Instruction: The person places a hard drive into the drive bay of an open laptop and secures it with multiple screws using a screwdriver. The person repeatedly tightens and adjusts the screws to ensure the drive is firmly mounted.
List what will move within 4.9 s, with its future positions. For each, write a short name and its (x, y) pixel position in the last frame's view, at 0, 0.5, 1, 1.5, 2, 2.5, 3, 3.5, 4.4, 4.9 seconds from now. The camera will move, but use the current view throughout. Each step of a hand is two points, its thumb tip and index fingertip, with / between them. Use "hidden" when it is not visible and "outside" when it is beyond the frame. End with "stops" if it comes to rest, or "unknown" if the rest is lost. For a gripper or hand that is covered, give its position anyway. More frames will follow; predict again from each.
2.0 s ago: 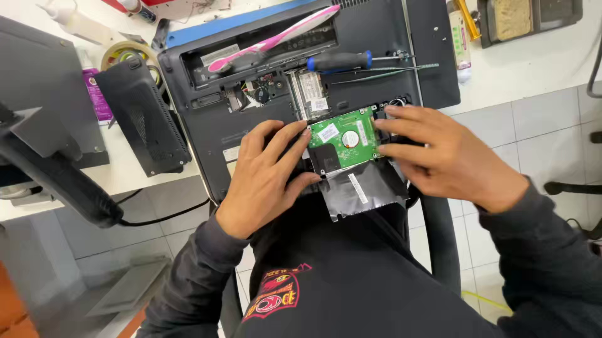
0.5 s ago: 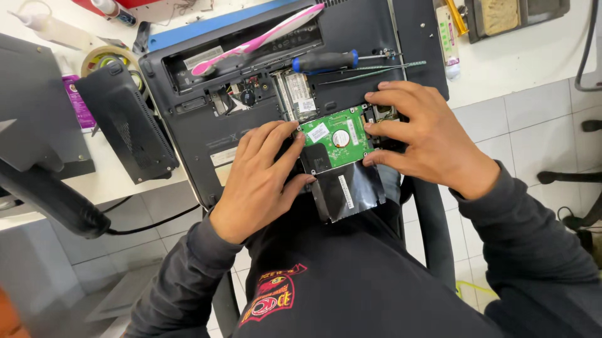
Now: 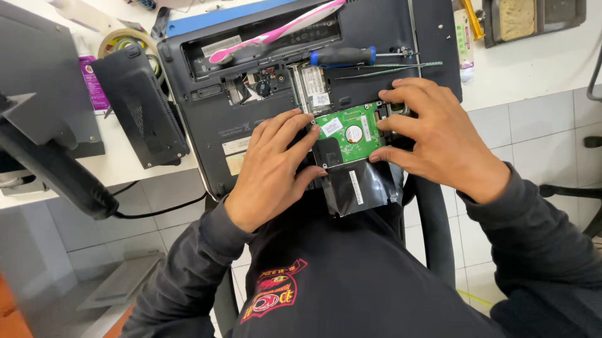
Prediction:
left hand: (324, 169)/(318, 131) (319, 169)/(316, 123) (321, 169)/(315, 114) (320, 170)/(312, 117) (322, 167)/(317, 116) (323, 166)/(316, 122) (315, 156)/(309, 139) (320, 162)/(311, 142) (322, 159)/(312, 140) (325, 190)/(338, 159)
right hand: (372, 160)/(383, 129) (368, 160)/(372, 105) (373, 159)/(368, 101) (372, 159)/(373, 108) (375, 158)/(363, 106) (376, 158)/(361, 104) (374, 154)/(364, 121) (378, 173)/(369, 101) (380, 172)/(373, 86) (430, 115)/(416, 72)

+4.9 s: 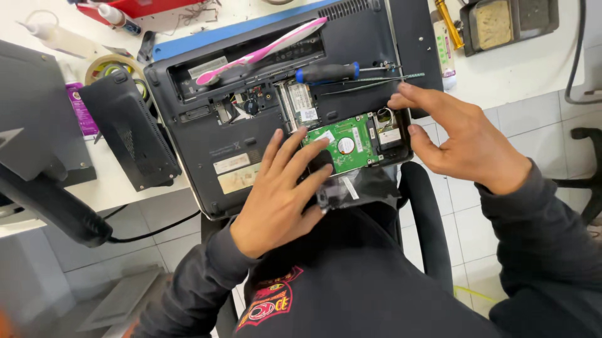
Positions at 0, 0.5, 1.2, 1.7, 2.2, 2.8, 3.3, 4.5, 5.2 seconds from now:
blue and black screwdriver: (344, 71) (344, 71) (344, 71) (344, 71) (311, 70) (403, 3) (441, 44) (418, 58) (398, 67)
bunch of small screws: (388, 66) (388, 66) (388, 66) (388, 66) hidden hidden (388, 91) (361, 102) (339, 109)
left hand: (318, 202)/(329, 172) (319, 157)/(328, 137) (335, 166)/(336, 155) (339, 169)/(337, 151) (328, 170)/(328, 155) (334, 172)/(333, 153) (343, 165)/(344, 152) (350, 160)/(346, 139) (320, 119)/(330, 107)
right hand: (416, 125)/(400, 86) (351, 182)/(351, 145) (350, 168)/(349, 140) (348, 138)/(350, 124) (312, 80)/(320, 67) outside (449, 23)/outside (442, 36)/outside (409, 52)/(444, 24)

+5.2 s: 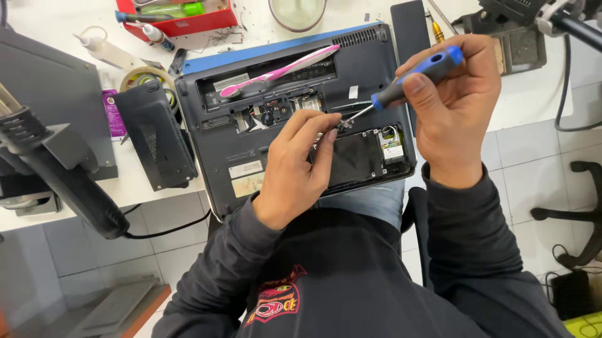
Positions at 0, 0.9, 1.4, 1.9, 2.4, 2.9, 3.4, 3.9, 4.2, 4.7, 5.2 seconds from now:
blue and black screwdriver: (399, 88) (380, 87) (382, 88) (385, 85) (397, 87) (395, 88) (393, 90) (393, 92) (392, 94) (386, 107) (392, 109)
bunch of small screws: (346, 124) (342, 128) (339, 129) (333, 123) (338, 122) (335, 120) (333, 124) (332, 123) (327, 120) stops
small silver screw: hidden hidden hidden (322, 129) (324, 131) (320, 129) (319, 130) (318, 128) (314, 126) stops
left hand: (329, 130)/(338, 120) (334, 134)/(338, 135) (332, 132)/(335, 137) (309, 127)/(314, 129) (311, 131)/(316, 133) (314, 133)/(317, 137) (312, 133)/(317, 136) (311, 132)/(316, 137) (307, 130)/(313, 137) stops
right hand: (408, 75)/(439, 54) (382, 60)/(411, 58) (390, 63)/(418, 61) (408, 63)/(418, 53) (426, 71)/(430, 50) (426, 75)/(431, 54) (424, 76)/(428, 57) (424, 81)/(432, 60) (422, 89)/(432, 63) (412, 109)/(426, 85) (418, 112)/(432, 91)

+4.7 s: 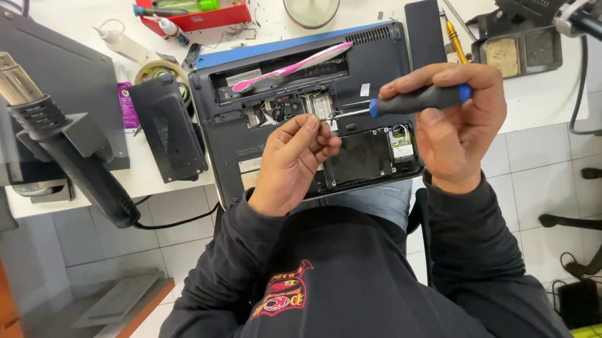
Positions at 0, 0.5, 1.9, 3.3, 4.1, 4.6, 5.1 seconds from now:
blue and black screwdriver: (400, 104) (405, 106) (456, 95) (433, 109) (421, 116) (417, 113) (413, 115)
bunch of small screws: (337, 114) (340, 115) (387, 105) hidden hidden hidden hidden
small silver screw: (321, 119) (323, 122) (371, 109) hidden hidden hidden hidden
left hand: (314, 123)/(321, 129) (315, 123)/(321, 133) (355, 149)/(363, 143) (386, 176)/(387, 152) (377, 158)/(381, 144) (394, 122)/(390, 127) (392, 123)/(391, 131)
right hand: (426, 106)/(441, 83) (431, 110)/(447, 88) (479, 95)/(509, 60) (433, 109)/(445, 82) (390, 121)/(424, 110) (384, 127)/(423, 105) (383, 122)/(437, 115)

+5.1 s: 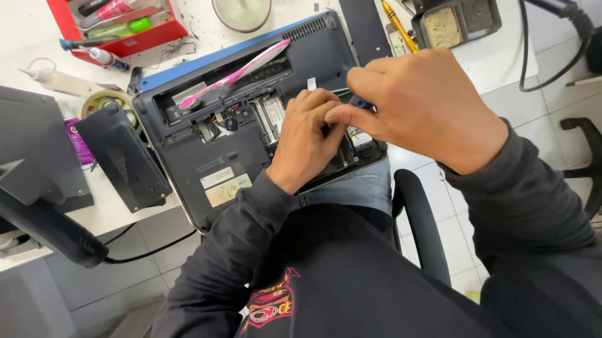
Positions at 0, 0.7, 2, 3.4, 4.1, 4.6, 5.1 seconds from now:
blue and black screwdriver: (359, 102) (362, 99) (371, 96) (362, 100) (372, 96) (365, 96) (371, 91)
left hand: (345, 113)/(346, 122) (332, 119)/(337, 102) (342, 161)/(338, 146) stops
right hand: (333, 114)/(382, 99) (340, 113)/(385, 95) (352, 109)/(362, 80) (342, 111)/(352, 78) (349, 105)/(361, 77) (345, 110)/(351, 72) (347, 100)/(391, 84)

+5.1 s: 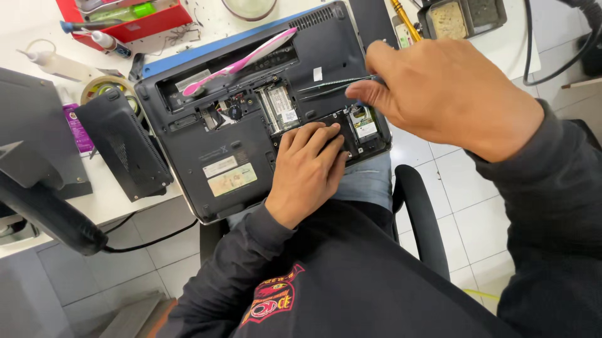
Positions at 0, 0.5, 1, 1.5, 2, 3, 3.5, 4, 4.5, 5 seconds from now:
blue and black screwdriver: (376, 82) (367, 97) (367, 95) (370, 87) (371, 86) (378, 64) (366, 64) (357, 65) (354, 66) (358, 69)
bunch of small screws: hidden hidden hidden hidden hidden (331, 106) (318, 109) (312, 112) (311, 113) (318, 112)
left hand: (345, 152)/(342, 141) (346, 153)/(342, 141) (345, 153)/(341, 141) (345, 152)/(342, 140) (346, 154)/(342, 140) (324, 129)/(317, 123) (307, 122)/(308, 119) (300, 123)/(307, 127) (300, 124)/(308, 130) (306, 126)/(315, 136)
right hand: (353, 91)/(397, 76) (378, 102)/(364, 94) (369, 104)/(372, 90) (369, 100)/(371, 76) (354, 114)/(360, 67) (387, 54)/(392, 21) (371, 52)/(380, 21) (355, 48)/(366, 21) (353, 39)/(366, 36) (361, 28)/(376, 44)

